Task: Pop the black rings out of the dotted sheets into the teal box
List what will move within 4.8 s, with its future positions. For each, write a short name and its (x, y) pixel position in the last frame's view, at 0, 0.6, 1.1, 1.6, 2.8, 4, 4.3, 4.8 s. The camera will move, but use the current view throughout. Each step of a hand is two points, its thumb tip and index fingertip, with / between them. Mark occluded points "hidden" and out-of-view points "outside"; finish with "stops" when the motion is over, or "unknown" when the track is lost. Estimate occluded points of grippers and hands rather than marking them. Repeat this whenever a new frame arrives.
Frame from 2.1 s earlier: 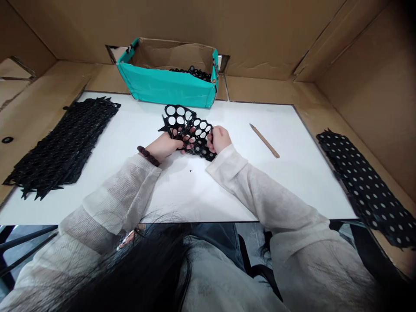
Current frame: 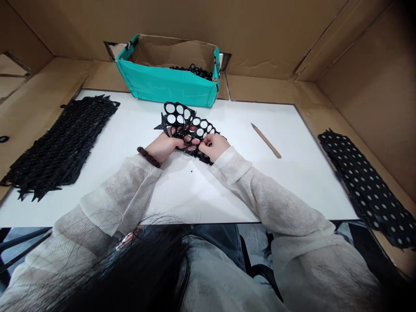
black perforated rubber sheet: (188, 131) (186, 129) (186, 129) (187, 132) (183, 124) (178, 120) (180, 119) (175, 123)
small bunch of black rings: hidden hidden hidden hidden hidden hidden (202, 150) (216, 132)
left hand: (187, 147)/(195, 130) (181, 143)/(186, 127) (182, 143)/(187, 130) (182, 144)/(187, 130) (177, 139)/(186, 125) (177, 138)/(183, 123) (180, 139)/(185, 123) (173, 132)/(173, 115)

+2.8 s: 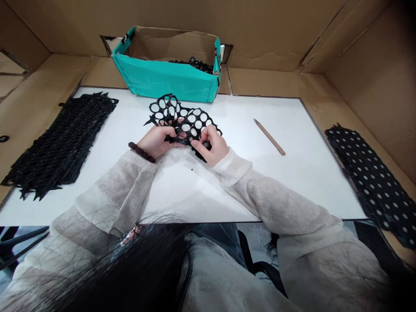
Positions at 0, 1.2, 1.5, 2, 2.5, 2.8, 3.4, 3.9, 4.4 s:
black perforated rubber sheet: (183, 120) (177, 117) (179, 116) (174, 120) (170, 111) (168, 113) (178, 125) (178, 126) (175, 124)
small bunch of black rings: hidden hidden (203, 147) (217, 128) (217, 127) (216, 127) hidden hidden hidden
left hand: (177, 136)/(186, 122) (177, 135)/(183, 120) (180, 137)/(185, 120) (173, 129)/(172, 111) (164, 115)/(165, 112) (145, 95)/(158, 105) (175, 124)/(177, 132) (186, 139)/(188, 134) (181, 134)/(179, 127)

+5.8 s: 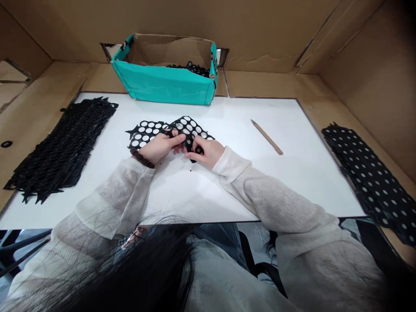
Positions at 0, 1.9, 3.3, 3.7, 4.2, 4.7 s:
black perforated rubber sheet: (173, 130) (173, 132) (184, 136) stops
left hand: (187, 135)/(180, 146) (194, 140)/(190, 147) (197, 150)/(196, 149) (199, 149)/(195, 147) (198, 150)/(197, 147) (196, 146)/(192, 147)
right hand: (183, 156)/(193, 151) (203, 49)/(206, 68) (199, 155)/(202, 153) (198, 152)/(203, 152) (198, 152)/(203, 152) (203, 151)/(207, 149)

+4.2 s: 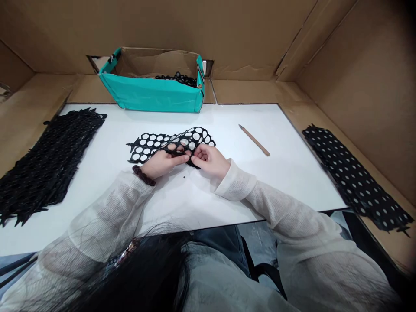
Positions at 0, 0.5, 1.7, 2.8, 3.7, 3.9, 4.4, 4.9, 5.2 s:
small bunch of black rings: hidden hidden hidden hidden (201, 149) (202, 149) (213, 145) (209, 146) hidden
right hand: (190, 158)/(195, 158) (196, 157)/(199, 155) (195, 147)/(200, 151) (195, 157)/(195, 152) (202, 151)/(200, 147) (203, 151)/(201, 147) (211, 143)/(209, 143) (206, 138)/(209, 141) (200, 146)/(196, 145)

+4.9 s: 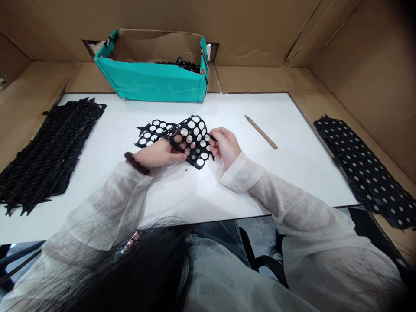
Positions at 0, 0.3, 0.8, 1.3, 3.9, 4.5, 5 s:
black perforated rubber sheet: (179, 136) (178, 134) (177, 128) (176, 132) (179, 136) (178, 134) (179, 127)
small bunch of black rings: (213, 138) hidden hidden hidden (204, 148) stops
left hand: (190, 156)/(194, 147) (190, 151)/(190, 146) (189, 142)/(187, 134) (194, 149)/(193, 140) unknown
right hand: (209, 130)/(212, 133) (203, 138)/(199, 137) (198, 148)/(197, 150) (193, 153)/(199, 152) (195, 150)/(197, 145) (197, 151)/(201, 145) (198, 151)/(202, 142)

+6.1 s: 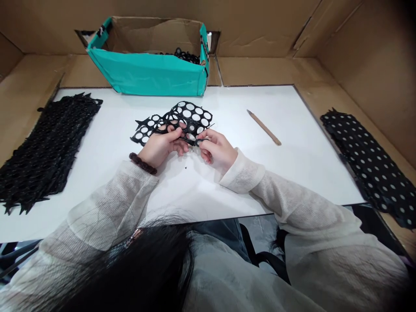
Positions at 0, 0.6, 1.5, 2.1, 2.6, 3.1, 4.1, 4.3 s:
black perforated rubber sheet: (176, 122) (173, 122) (176, 125) (178, 131) (162, 114) (173, 127) (176, 141) (174, 140)
small bunch of black rings: (201, 142) hidden hidden hidden (201, 138) (213, 139) hidden hidden
left hand: (185, 128)/(186, 130) (182, 129)/(186, 130) (190, 135)/(188, 130) (192, 141)/(191, 137) (162, 127)/(164, 119) (175, 135)/(176, 124) (192, 153)/(201, 149) (190, 148)/(198, 149)
right hand: (199, 146)/(201, 139) (200, 143)/(202, 137) (197, 139)/(200, 143) (194, 142)/(196, 145) (200, 139)/(198, 147) (208, 124)/(205, 132) unknown

